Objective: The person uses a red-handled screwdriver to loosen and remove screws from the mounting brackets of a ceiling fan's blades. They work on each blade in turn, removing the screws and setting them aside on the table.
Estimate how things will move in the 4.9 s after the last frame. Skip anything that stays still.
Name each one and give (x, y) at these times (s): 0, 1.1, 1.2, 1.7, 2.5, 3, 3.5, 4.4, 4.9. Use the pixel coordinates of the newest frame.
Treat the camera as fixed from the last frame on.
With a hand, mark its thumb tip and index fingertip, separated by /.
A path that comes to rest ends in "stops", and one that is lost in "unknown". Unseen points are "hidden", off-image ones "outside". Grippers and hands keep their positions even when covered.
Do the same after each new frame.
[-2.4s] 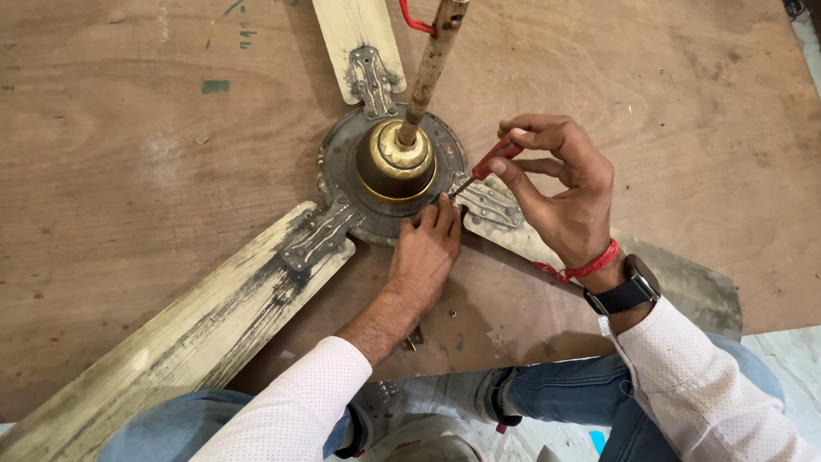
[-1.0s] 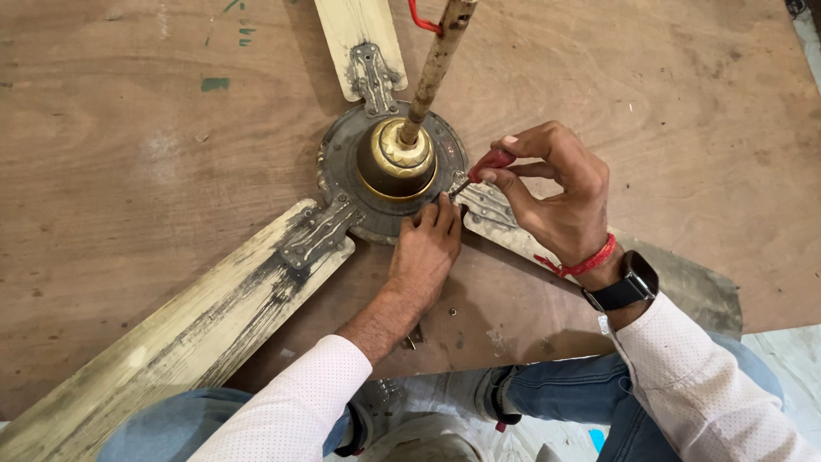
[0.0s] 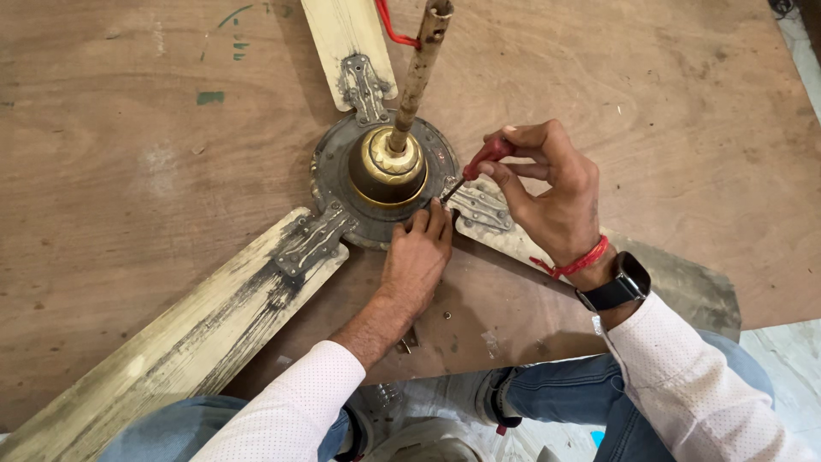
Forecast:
red-handled screwdriver: (475, 168) (469, 175) (469, 175) (473, 177) (471, 176) (471, 178) (481, 186) (467, 255) (495, 248)
left hand: (422, 275)/(443, 212) (430, 259)/(442, 210) (430, 259)/(442, 211) (432, 257)/(442, 209) (431, 258)/(443, 208) (429, 260)/(440, 210) (423, 263)/(434, 221) (426, 300)/(429, 292) (427, 286)/(427, 284)
right hand: (487, 160)/(507, 137) (479, 171)/(490, 147) (477, 171)/(491, 149) (470, 170)/(500, 159) (475, 176)/(496, 159) (475, 174)/(495, 160) (487, 180)/(512, 156) (467, 250)/(476, 228) (509, 232)/(519, 208)

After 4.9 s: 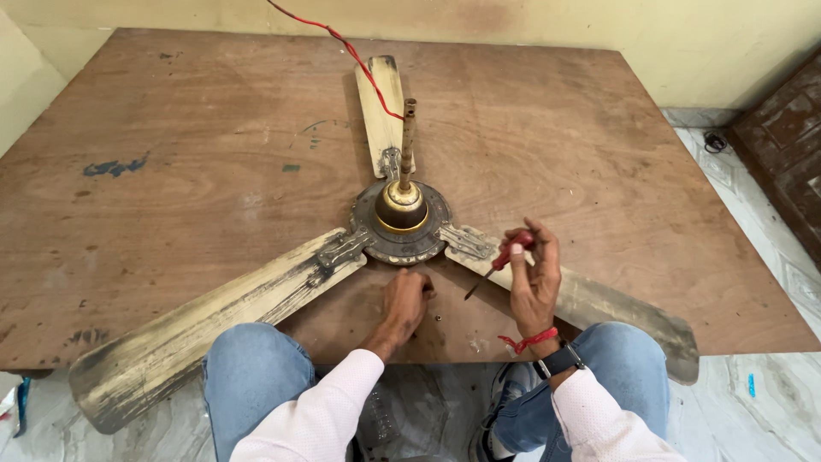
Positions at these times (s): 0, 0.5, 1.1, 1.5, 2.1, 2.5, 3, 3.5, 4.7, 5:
red-handled screwdriver: (500, 262) (506, 274) (506, 273) (516, 268) (537, 266) (541, 246) (519, 239) (510, 270) (515, 258) (513, 254)
small metal screw: hidden (460, 276) (467, 265) (486, 246) (506, 241) (505, 231) (489, 233) hidden hidden hidden
worn cream fan blade: (577, 296) (577, 296) (577, 296) (577, 296) (577, 296) (577, 296) (577, 296) (603, 299) (596, 267) (595, 266)
left hand: (429, 294)/(428, 292) (457, 274)/(460, 277) (463, 262)/(469, 263) (462, 259)/(466, 261) (449, 263)/(446, 256) (437, 262)/(408, 241) (462, 287)/(375, 236) (447, 303)/(359, 242) (437, 288)/(346, 222) (437, 284)/(346, 221)
right hand: (515, 245)/(526, 221) (473, 270)/(478, 254) (474, 269)/(473, 251) (489, 253)/(493, 243) (511, 245)/(509, 235) (515, 236)/(507, 225) (497, 237)/(490, 225) (473, 301)/(491, 236) (495, 299)/(505, 221) (493, 295)/(507, 220)

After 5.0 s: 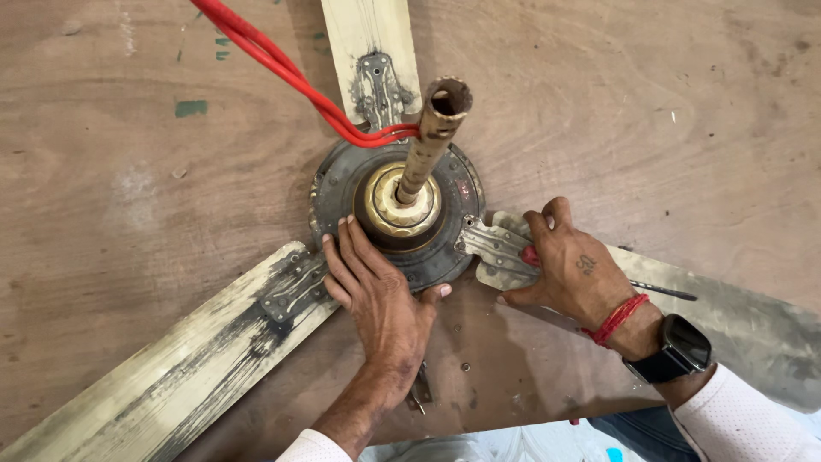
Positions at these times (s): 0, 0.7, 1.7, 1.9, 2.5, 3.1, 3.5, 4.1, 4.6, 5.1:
red-handled screwdriver: (534, 258) (529, 258) (525, 254) (524, 253) (525, 250) (525, 251) (541, 219) (517, 222) (513, 221) (506, 225)
small metal screw: hidden hidden hidden hidden hidden hidden (498, 202) (473, 209) (467, 207) (465, 207)
worn cream fan blade: (641, 293) (636, 291) (628, 285) stops
left hand: (448, 287)/(351, 216) (445, 283)/(351, 211) (447, 281)/(350, 211) (445, 279)/(350, 211) (446, 279)/(348, 206) (444, 277)/(348, 200) (451, 276)/(355, 196) (444, 275)/(356, 182) stops
right hand: (509, 302)/(529, 219) (508, 299)/(528, 218) (505, 297)/(526, 217) (505, 296)/(525, 217) (500, 294)/(529, 221) (497, 298)/(524, 215) (514, 213)/(502, 192) (489, 217)/(480, 199) (483, 215)/(476, 203) (479, 214)/(470, 203)

